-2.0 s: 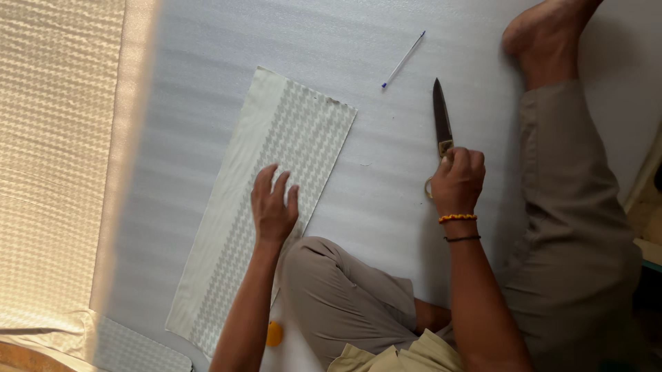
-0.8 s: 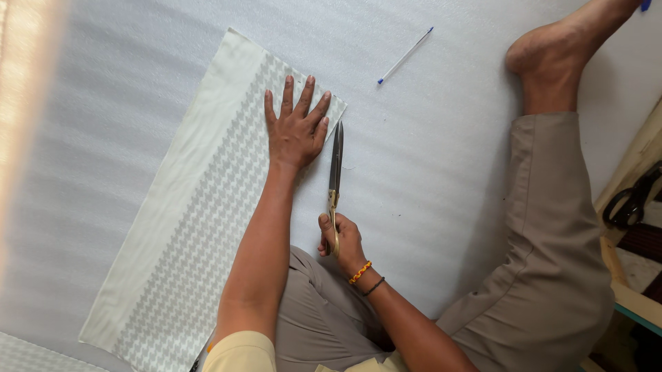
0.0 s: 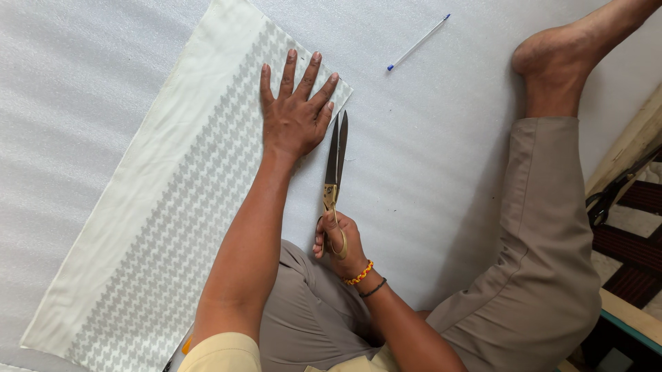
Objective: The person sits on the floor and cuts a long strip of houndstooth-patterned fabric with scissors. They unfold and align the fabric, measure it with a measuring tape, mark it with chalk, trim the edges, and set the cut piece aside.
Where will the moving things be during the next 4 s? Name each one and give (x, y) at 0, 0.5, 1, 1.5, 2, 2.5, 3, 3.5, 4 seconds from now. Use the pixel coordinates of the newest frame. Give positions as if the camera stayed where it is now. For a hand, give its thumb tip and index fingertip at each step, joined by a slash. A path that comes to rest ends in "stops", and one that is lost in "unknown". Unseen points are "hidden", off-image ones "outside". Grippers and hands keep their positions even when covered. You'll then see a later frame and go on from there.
brass-handled tailor scissors: (331, 191) (327, 191) (333, 189) (342, 189) (335, 177) (333, 169) (338, 169) (332, 167) (339, 168)
right hand: (330, 214)/(320, 232) (323, 212)/(317, 227) (328, 209)/(321, 225) (336, 211)/(335, 230) (324, 197)/(324, 215) (315, 186)/(321, 209) (323, 191)/(325, 207) (312, 183)/(318, 205) (322, 190)/(324, 205)

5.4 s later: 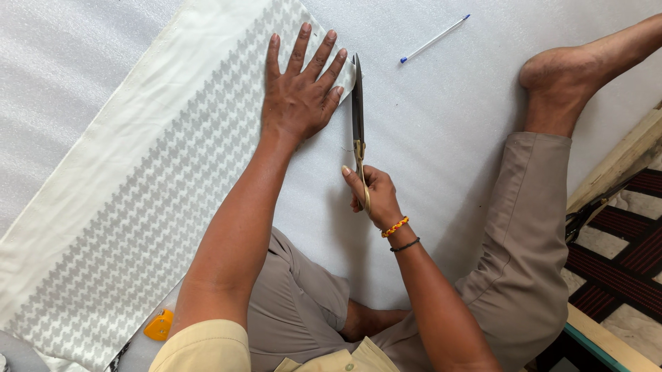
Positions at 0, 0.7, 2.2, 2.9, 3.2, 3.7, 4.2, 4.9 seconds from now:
brass-handled tailor scissors: (359, 148) (372, 145) (406, 123) (403, 135) (391, 130) (378, 84) (361, 63) (360, 60)
right hand: (343, 169)/(353, 188) (365, 172)/(373, 185) (413, 153)/(430, 163) (404, 160)/(412, 173) (391, 156)/(404, 168) (386, 111)/(403, 123) (364, 94)/(391, 105) (362, 92)/(389, 103)

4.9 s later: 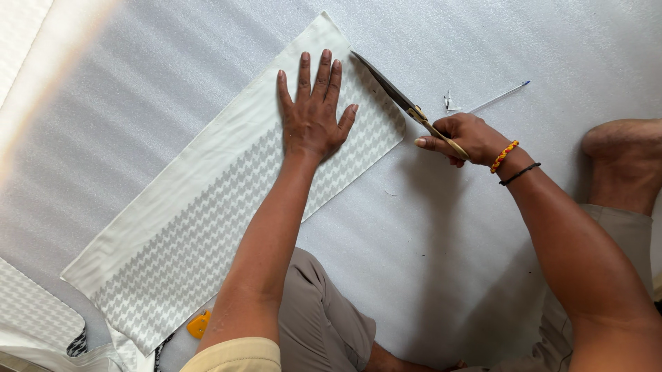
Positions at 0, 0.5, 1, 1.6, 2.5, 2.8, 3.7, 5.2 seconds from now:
brass-handled tailor scissors: (417, 114) (415, 109) (432, 89) (429, 94) (431, 175) (385, 173) (362, 157) (446, 182)
pale houndstooth fabric strip: (234, 188) (234, 188) (234, 188) (234, 188) (210, 197) (220, 207) (224, 210) (222, 194)
thin fabric trimming: hidden hidden hidden hidden (361, 64) (350, 57) (351, 71) (357, 66)
right hand: (415, 142)/(442, 155) (415, 137)/(441, 147) (436, 123)/(469, 123) (435, 127)/(462, 129) (434, 199)/(444, 218) (384, 194)/(390, 214) (352, 179)/(366, 199) (415, 196)/(434, 224)

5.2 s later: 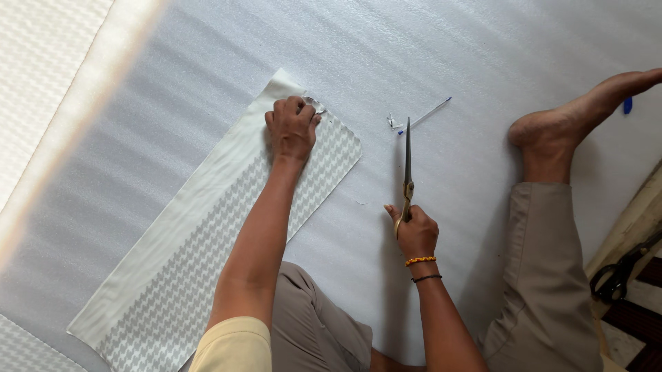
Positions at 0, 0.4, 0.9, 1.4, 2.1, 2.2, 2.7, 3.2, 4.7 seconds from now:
brass-handled tailor scissors: (408, 189) (443, 197) (451, 191) stops
pale houndstooth fabric strip: (215, 227) (220, 224) (214, 232) (202, 247) (180, 245) (183, 243) (182, 255) (176, 262) outside
thin fabric trimming: (316, 106) (398, 166) stops
left hand: (317, 117)/(313, 110) (381, 185)/(379, 167) (338, 155)/(340, 158) (344, 141)/(340, 139) (159, 324)/(161, 327) (156, 323)/(154, 328) (159, 340)/(138, 354) (159, 326)/(148, 335) outside
right hand: (385, 205)/(406, 227) (412, 208)/(428, 230) (427, 220)/(444, 214) (495, 264)/(514, 255) (497, 236)/(516, 232) (494, 234)/(512, 230) (488, 222)/(505, 218) (480, 247)/(495, 243) unknown

